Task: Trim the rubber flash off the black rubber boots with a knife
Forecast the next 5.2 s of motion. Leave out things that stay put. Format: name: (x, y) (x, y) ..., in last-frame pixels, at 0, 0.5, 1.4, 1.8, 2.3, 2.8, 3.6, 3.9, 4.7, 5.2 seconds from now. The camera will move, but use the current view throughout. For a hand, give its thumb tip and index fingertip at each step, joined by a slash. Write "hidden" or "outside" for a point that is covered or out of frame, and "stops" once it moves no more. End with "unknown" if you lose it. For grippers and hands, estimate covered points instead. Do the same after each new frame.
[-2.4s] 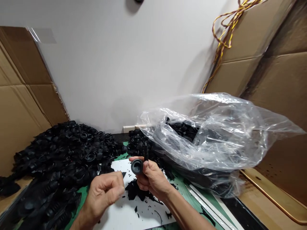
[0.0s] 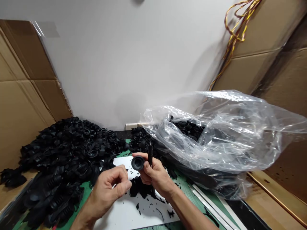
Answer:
black rubber boot: (138, 163) (134, 167) (138, 162) (136, 166) (136, 168) (138, 166) (132, 169) (132, 168) stops
black-handled trimming knife: (150, 155) (144, 159) (152, 154) (148, 158) (148, 159) (152, 156) (148, 160) (148, 159) (152, 156) (147, 158)
left hand: (129, 181)/(124, 191) (131, 174)/(137, 175) (129, 175)/(131, 171) (130, 173)/(137, 172) (130, 175)/(136, 176) (126, 175)/(126, 173) (131, 177)/(134, 179) (130, 176)/(134, 178) (118, 176)/(119, 186) (131, 168)/(135, 175)
right hand: (145, 162)/(133, 156) (138, 165)/(129, 160) (145, 161)/(134, 156) (141, 165)/(131, 161) (140, 165)/(132, 163) (145, 166)/(132, 160) (138, 170)/(132, 168) (137, 169)/(131, 165) (137, 164)/(135, 163) (135, 167)/(135, 165)

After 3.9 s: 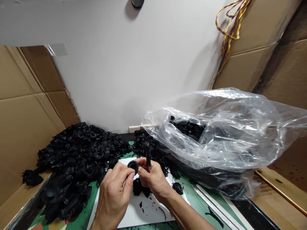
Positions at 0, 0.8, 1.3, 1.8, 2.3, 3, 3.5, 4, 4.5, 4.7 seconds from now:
black rubber boot: (133, 167) (136, 165) (135, 165) (136, 164) (135, 164) (137, 161) (134, 164) stops
black-handled trimming knife: (148, 158) (152, 156) (147, 157) (147, 158) (146, 159) (150, 151) (148, 154) (147, 153) (144, 155) (143, 156)
left hand: (131, 173)/(136, 176) (121, 174)/(123, 183) (133, 167)/(136, 173) (132, 166)/(135, 174) (130, 167)/(133, 172) (130, 179)/(129, 179) (120, 159)/(122, 160) (123, 158)/(123, 158) (122, 159)/(124, 162) (116, 167)/(119, 169)
right hand: (137, 167)/(133, 164) (138, 163)/(137, 163) (136, 165)/(137, 164) (135, 167)/(136, 162) (139, 165)/(135, 163) (137, 161)/(140, 161) (134, 161)/(136, 161) (133, 161)/(135, 161) (132, 161)/(133, 164) (131, 162)/(134, 166)

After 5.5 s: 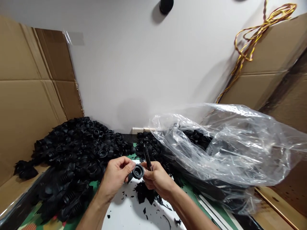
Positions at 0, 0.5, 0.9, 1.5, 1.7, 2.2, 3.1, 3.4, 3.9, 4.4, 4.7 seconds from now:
black rubber boot: (138, 172) (138, 168) (138, 166) (143, 164) (144, 163) (149, 161) (145, 164) (144, 165) (142, 172) (141, 171) (138, 167)
black-handled trimming knife: (147, 159) (148, 158) (146, 159) (142, 167) (145, 164) (162, 152) (159, 156) (159, 155) (143, 165) (149, 157) (155, 155)
left hand: (136, 161)/(134, 169) (135, 165)/(136, 170) (136, 166)/(138, 171) (135, 172)/(140, 175) (136, 172)/(140, 176) (150, 188)/(146, 188) (145, 170)/(143, 161) (144, 171)/(142, 162) (146, 168)/(144, 169) (138, 164)/(137, 169) (135, 162)/(133, 165)
right hand: (137, 170)/(142, 173) (137, 167)/(135, 166) (141, 166)/(135, 163) (142, 171)/(138, 168) (149, 166)/(145, 163) (150, 157)/(151, 160) (146, 158)/(147, 163) (148, 156)/(146, 162) (149, 170)/(144, 170) (147, 171)/(140, 167) (147, 167)/(143, 163)

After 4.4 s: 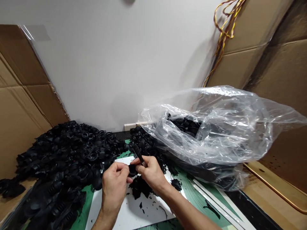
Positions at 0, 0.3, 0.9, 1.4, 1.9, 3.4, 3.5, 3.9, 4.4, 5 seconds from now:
black-handled trimming knife: (139, 155) (145, 152) (142, 155) (141, 155) (143, 153) (145, 155) (145, 155) (145, 153) (143, 155) (140, 157)
left hand: (128, 164)/(128, 169) (124, 162)/(123, 166) (126, 166)/(128, 171) (125, 166)/(127, 172) (123, 164)/(125, 170) (129, 164)/(128, 165) (128, 166)/(130, 165) (127, 165)/(129, 165) (131, 169)/(135, 175) (126, 170)/(130, 180)
right hand: (138, 169)/(130, 166) (137, 165)/(134, 162) (136, 170)/(134, 168) (132, 167)/(132, 168) (135, 171)/(131, 167) (133, 160)/(137, 164) unknown

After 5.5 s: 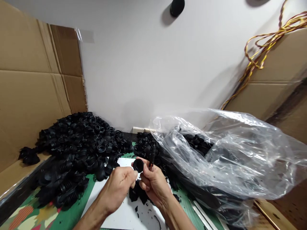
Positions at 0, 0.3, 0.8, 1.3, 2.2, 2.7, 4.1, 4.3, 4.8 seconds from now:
black rubber boot: (138, 165) (136, 167) (136, 168) (142, 164) (139, 166) (143, 164) (146, 160) (144, 161) (143, 162)
black-handled trimming knife: (152, 157) (150, 159) (148, 160) (156, 156) (152, 159) (157, 155) (161, 154) (158, 154) (156, 157)
left hand: (136, 170)/(130, 182) (135, 169)/(137, 175) (135, 167)/(136, 175) (129, 175)/(128, 184) (137, 166)/(139, 174) (131, 169)/(133, 174) (129, 169)/(131, 177) (139, 172)/(135, 182) (141, 164)/(144, 172)
right hand: (143, 163)/(138, 160) (140, 166)/(136, 161) (135, 168)/(134, 162) (144, 161)/(141, 159) (141, 162)/(138, 160) (144, 161)/(142, 158) (149, 157)/(145, 156) (147, 157)/(143, 159) (148, 158)/(141, 158)

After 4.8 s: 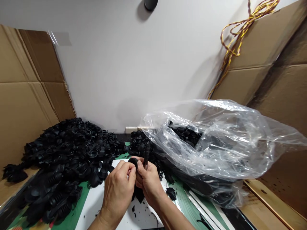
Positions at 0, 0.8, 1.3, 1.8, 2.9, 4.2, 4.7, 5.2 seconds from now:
black rubber boot: (133, 164) (135, 164) (126, 168) (127, 170) (128, 172) (129, 176) (127, 170) (131, 174)
black-handled trimming knife: (146, 157) (146, 154) (144, 155) (142, 161) (142, 162) (132, 172) (142, 159) (138, 161)
left hand: (132, 166)/(136, 173) (120, 172)/(119, 172) (131, 175)/(130, 162) (132, 179)/(129, 166) (133, 179)/(131, 167) (135, 181)/(135, 170) (132, 175)/(127, 165) (134, 180)/(134, 166)
right hand: (137, 159)/(132, 160) (134, 160)/(137, 165) (137, 155)/(134, 161) (135, 164)/(133, 168) (138, 166)/(137, 171) (139, 175)/(135, 174) (141, 165)/(145, 170) (133, 166)/(135, 169)

